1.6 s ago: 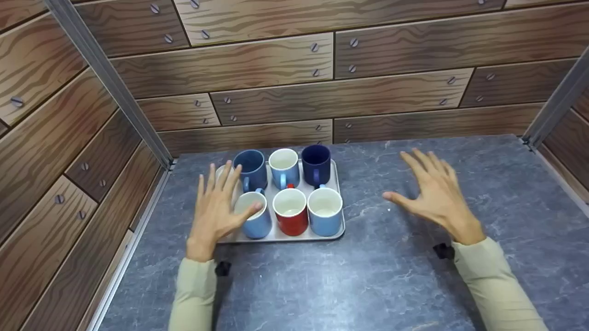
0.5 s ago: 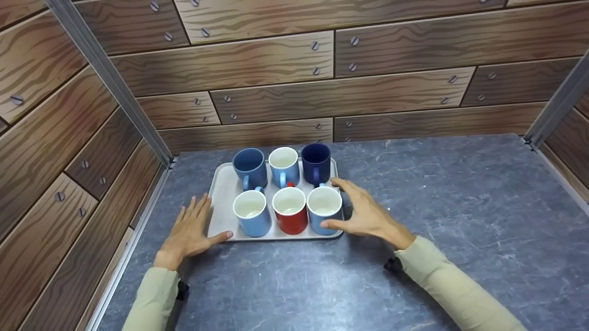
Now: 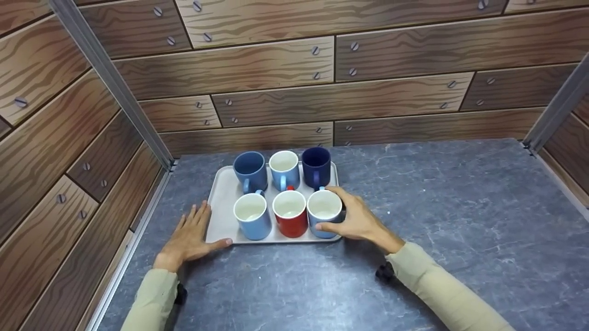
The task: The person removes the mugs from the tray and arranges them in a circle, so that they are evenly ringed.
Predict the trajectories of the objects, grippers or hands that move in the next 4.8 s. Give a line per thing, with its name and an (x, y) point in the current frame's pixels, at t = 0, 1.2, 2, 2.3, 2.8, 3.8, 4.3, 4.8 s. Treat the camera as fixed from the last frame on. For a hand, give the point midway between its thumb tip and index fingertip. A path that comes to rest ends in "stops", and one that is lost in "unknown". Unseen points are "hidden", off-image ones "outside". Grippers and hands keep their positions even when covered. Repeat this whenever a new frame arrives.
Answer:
light blue mug: (324, 213) (327, 210) (361, 188) (384, 179) (404, 178) (421, 184) stops
right hand: (327, 211) (329, 209) (364, 186) (386, 177) (405, 174) (424, 179) (426, 171) (378, 171)

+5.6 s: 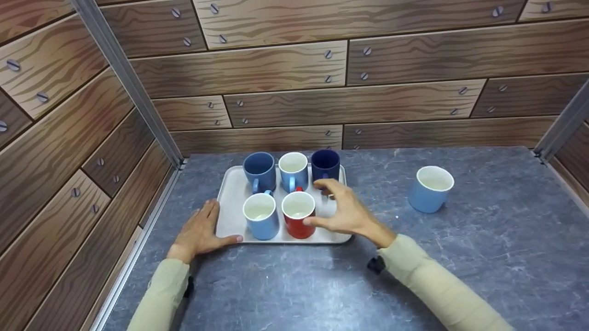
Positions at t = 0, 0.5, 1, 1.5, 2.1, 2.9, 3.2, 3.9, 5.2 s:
red mug: (299, 215) (299, 215) (300, 215) (308, 210) (338, 205) (382, 216) (405, 221) (461, 225) (468, 205)
right hand: (318, 206) (304, 213) (302, 212) (310, 207) (340, 201) (383, 212) (404, 217) (463, 219) (470, 200)

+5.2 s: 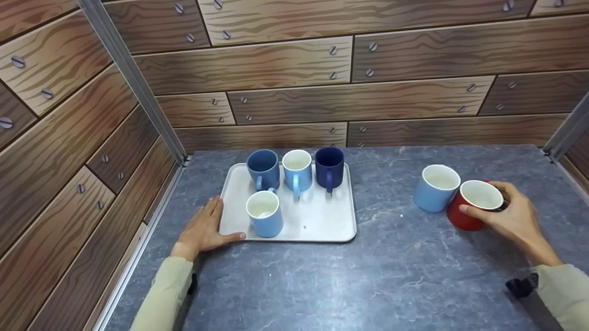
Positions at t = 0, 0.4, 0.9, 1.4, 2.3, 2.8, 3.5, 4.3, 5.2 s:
light blue mug: (264, 214) (264, 214) (264, 214) (264, 214) (264, 214) (264, 214) (264, 213) (269, 210) (318, 212)
right hand: (477, 200) (476, 199) (476, 199) (439, 186) (304, 200) (283, 208) (269, 212) (273, 208) (318, 211)

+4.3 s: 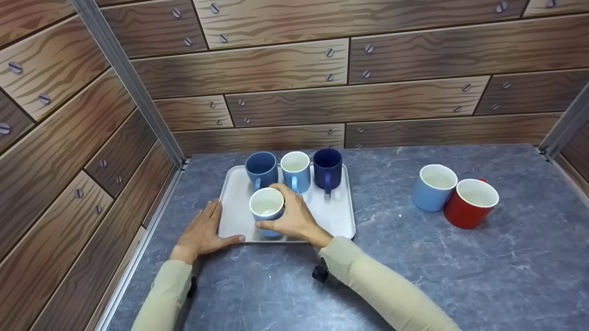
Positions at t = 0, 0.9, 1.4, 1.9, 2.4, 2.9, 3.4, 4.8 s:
light blue mug: (268, 212) (317, 213) (350, 215) (385, 218) (422, 221) (462, 228) (490, 234) (474, 233)
right hand: (272, 210) (317, 212) (350, 212) (384, 216) (420, 218) (461, 224) (489, 232) (475, 231)

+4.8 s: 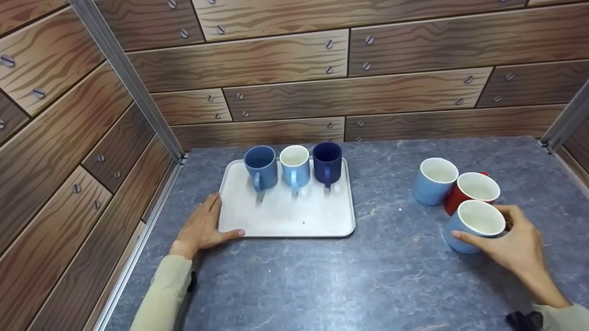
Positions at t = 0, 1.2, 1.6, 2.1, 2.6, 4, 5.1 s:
dark navy mug: (327, 163) (327, 163) (327, 163) (327, 163) (327, 163) (327, 161) (357, 164)
right hand: (476, 224) (485, 207) (424, 189) (367, 176) (339, 182) (334, 180) (367, 187)

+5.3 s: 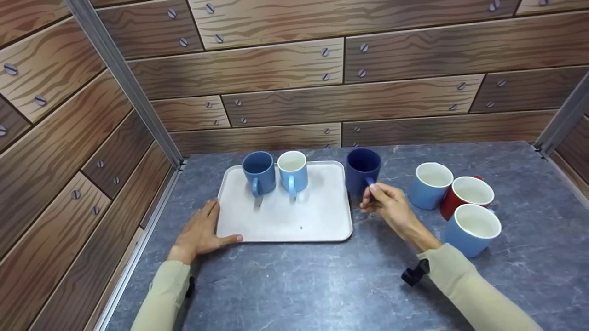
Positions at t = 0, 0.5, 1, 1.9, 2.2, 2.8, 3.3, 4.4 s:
dark navy mug: (363, 172) (382, 181) (389, 190) (399, 194) stops
right hand: (373, 195) (394, 204) (407, 211) (416, 216) (418, 215) (418, 213) (421, 213) (349, 195)

